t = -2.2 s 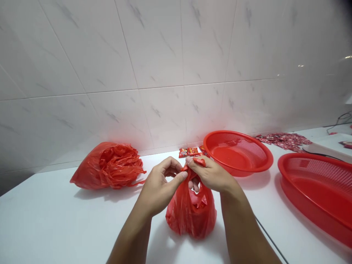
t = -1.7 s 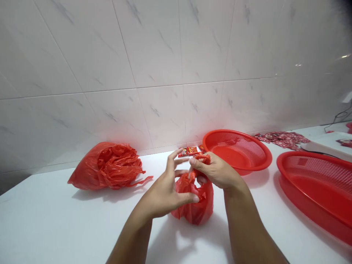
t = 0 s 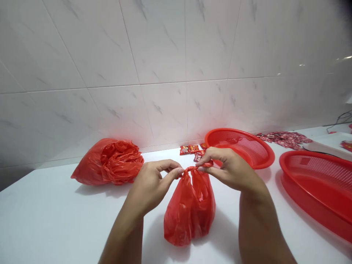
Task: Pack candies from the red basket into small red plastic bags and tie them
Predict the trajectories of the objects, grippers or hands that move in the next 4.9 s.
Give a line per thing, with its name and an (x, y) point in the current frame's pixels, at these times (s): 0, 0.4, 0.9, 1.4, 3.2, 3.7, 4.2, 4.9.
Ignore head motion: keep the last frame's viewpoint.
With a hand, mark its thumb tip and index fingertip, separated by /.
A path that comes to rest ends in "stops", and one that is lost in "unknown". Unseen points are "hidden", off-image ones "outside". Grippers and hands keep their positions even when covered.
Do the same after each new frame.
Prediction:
small red plastic bag: (190, 208) (187, 189) (188, 215) (211, 212) hidden hidden hidden hidden
left hand: (184, 169)/(185, 176) (152, 176)/(148, 184) (177, 159)/(180, 165) (210, 184)/(215, 194) unknown
right hand: (198, 168)/(198, 170) (221, 171)/(228, 174) (184, 169)/(187, 180) (211, 152)/(218, 168) (171, 188)/(170, 188) (169, 183)/(168, 176) (147, 165)/(141, 156) (134, 93)/(133, 93)

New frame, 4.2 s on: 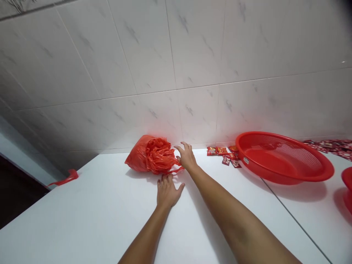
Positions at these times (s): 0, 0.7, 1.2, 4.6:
small red plastic bag: hidden (159, 119) (226, 142) (229, 201)
left hand: (182, 184)/(172, 175) (179, 184)/(168, 170) (179, 183)/(170, 175) (220, 214)/(213, 190)
right hand: (180, 157)/(175, 149) (180, 94)/(178, 95) (267, 166)/(271, 162) (247, 227)/(232, 189)

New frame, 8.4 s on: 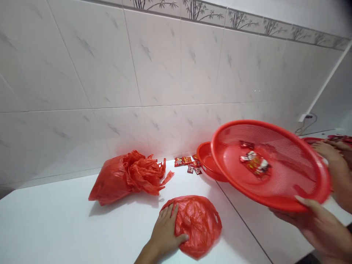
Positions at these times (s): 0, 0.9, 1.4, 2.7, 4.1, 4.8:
small red plastic bag: (194, 224) (183, 229) (180, 220) (179, 216) stops
red plastic basket: (269, 166) (178, 175) (181, 171) (177, 172) (294, 190) (281, 196)
bunch of wrapped candies: (255, 161) (180, 180) (185, 180) (178, 201) stops
left hand: (186, 240)/(179, 206) (174, 235)/(170, 206) (164, 225)/(162, 205) (168, 222)/(165, 200) (165, 221)/(165, 202) (166, 216)/(167, 204)
right hand: (294, 196)/(285, 194) (197, 194)/(198, 195) (197, 194)/(201, 204) (201, 189)/(201, 194) (267, 186)/(263, 184) (240, 182)/(239, 185)

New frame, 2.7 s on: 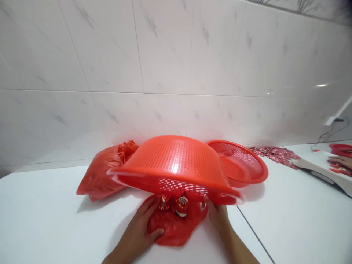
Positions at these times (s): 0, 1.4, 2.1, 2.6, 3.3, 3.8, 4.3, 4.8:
small red plastic bag: (176, 222) (177, 216) (176, 219) (177, 214) (176, 221) (185, 217) (190, 215) (198, 201)
red plastic basket: (176, 169) (346, 211) (294, 186) stops
left hand: (162, 229)/(160, 201) (158, 226)/(161, 203) (160, 221)/(162, 206) (159, 222)/(158, 199) (147, 219)/(149, 214) (145, 217)/(148, 206) (153, 205)/(150, 193) (164, 167)/(158, 178)
right hand: (205, 192)/(204, 198) (291, 197)/(284, 194) (256, 189)/(253, 192) (204, 193)/(206, 198) (220, 193)/(215, 192) (194, 170)/(188, 169) (197, 182)/(192, 180) (220, 160)/(215, 153)

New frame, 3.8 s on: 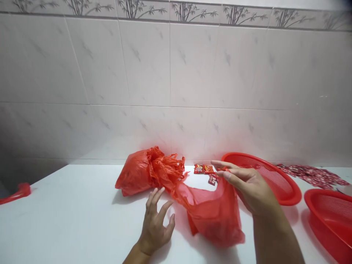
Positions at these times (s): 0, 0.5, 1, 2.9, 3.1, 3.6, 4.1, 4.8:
small red plastic bag: (213, 214) (215, 217) (224, 203) (217, 197) (216, 197) (215, 203) (226, 209) (208, 206)
left hand: (170, 214)/(174, 204) (177, 204)/(173, 193) (192, 169)/(186, 178) (216, 185)/(205, 192) (211, 190)/(201, 195) (214, 190)/(205, 196) (225, 200)/(221, 174) (204, 175)/(208, 180)
right hand: (221, 173)/(214, 173) (225, 184)/(218, 183) (246, 168)/(239, 161) (217, 179)/(208, 193) (216, 177)/(207, 192) (209, 175)/(204, 196) (221, 175)/(215, 195) (204, 178)/(197, 175)

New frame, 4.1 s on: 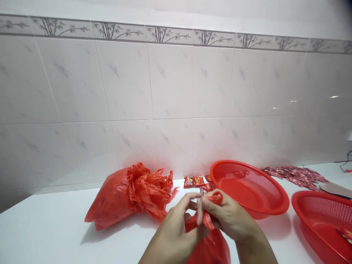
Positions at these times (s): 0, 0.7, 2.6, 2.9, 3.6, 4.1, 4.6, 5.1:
small red plastic bag: (209, 243) (188, 243) hidden hidden hidden hidden hidden hidden
small red plastic bag: hidden hidden hidden hidden (160, 203) (160, 203) (160, 209) (180, 209)
left hand: (209, 230)/(204, 196) (183, 200)/(190, 205) unknown
right hand: (200, 200)/(197, 225) (184, 204)/(176, 201) (212, 220)/(206, 213) (211, 221)/(206, 215) (178, 205)/(176, 195) (177, 206)/(175, 207) (176, 209)/(177, 216) (216, 202)/(210, 201)

